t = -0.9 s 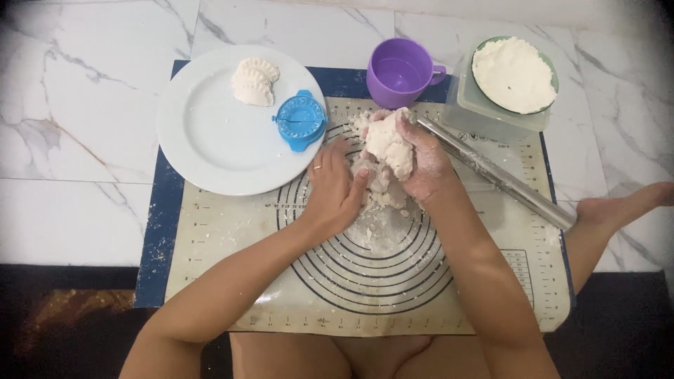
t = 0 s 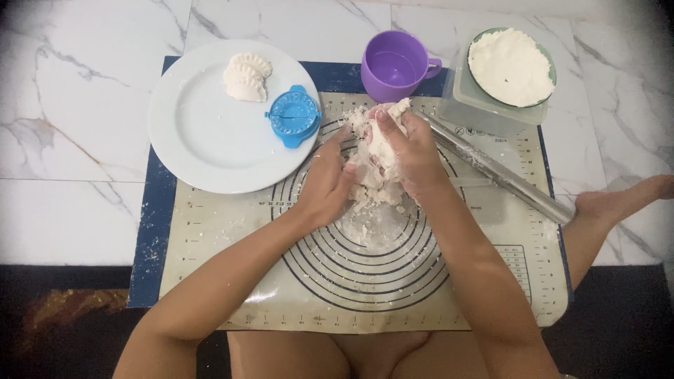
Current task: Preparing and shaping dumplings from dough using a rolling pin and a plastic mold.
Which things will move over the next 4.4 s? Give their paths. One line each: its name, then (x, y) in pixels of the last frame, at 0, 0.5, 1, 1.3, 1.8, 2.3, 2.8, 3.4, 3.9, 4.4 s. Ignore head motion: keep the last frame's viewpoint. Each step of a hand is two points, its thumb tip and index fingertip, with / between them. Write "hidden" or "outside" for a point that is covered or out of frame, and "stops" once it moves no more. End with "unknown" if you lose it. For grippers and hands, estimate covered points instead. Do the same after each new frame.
crumbly white dough lump: (381, 149) (367, 151) (357, 153) (357, 148) (362, 144) (360, 145) (356, 144) (357, 148) (362, 161) (373, 163)
left hand: (352, 162)/(347, 129) (293, 150)/(325, 123) (321, 144)/(335, 117) (335, 149)/(336, 118) (340, 148)/(344, 121) (352, 159)/(345, 129) (349, 157)/(344, 134) (348, 155)/(343, 135) (359, 172)/(351, 134) (373, 172)/(351, 142)
right hand: (379, 107)/(379, 121) (363, 122)/(361, 139) (358, 176)/(346, 121) (354, 173)/(365, 131) (358, 139)/(372, 122) (360, 140)/(371, 124) (363, 139)/(367, 114) (368, 134)/(363, 117) (367, 131)/(362, 136) (386, 105)/(351, 136)

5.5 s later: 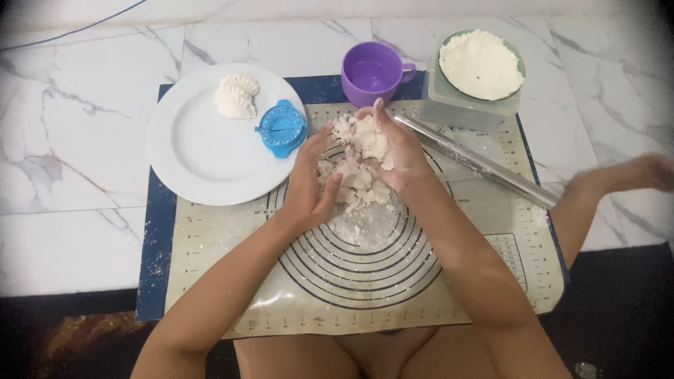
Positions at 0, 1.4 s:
right hand: (381, 100)/(362, 117) (359, 125)/(347, 141)

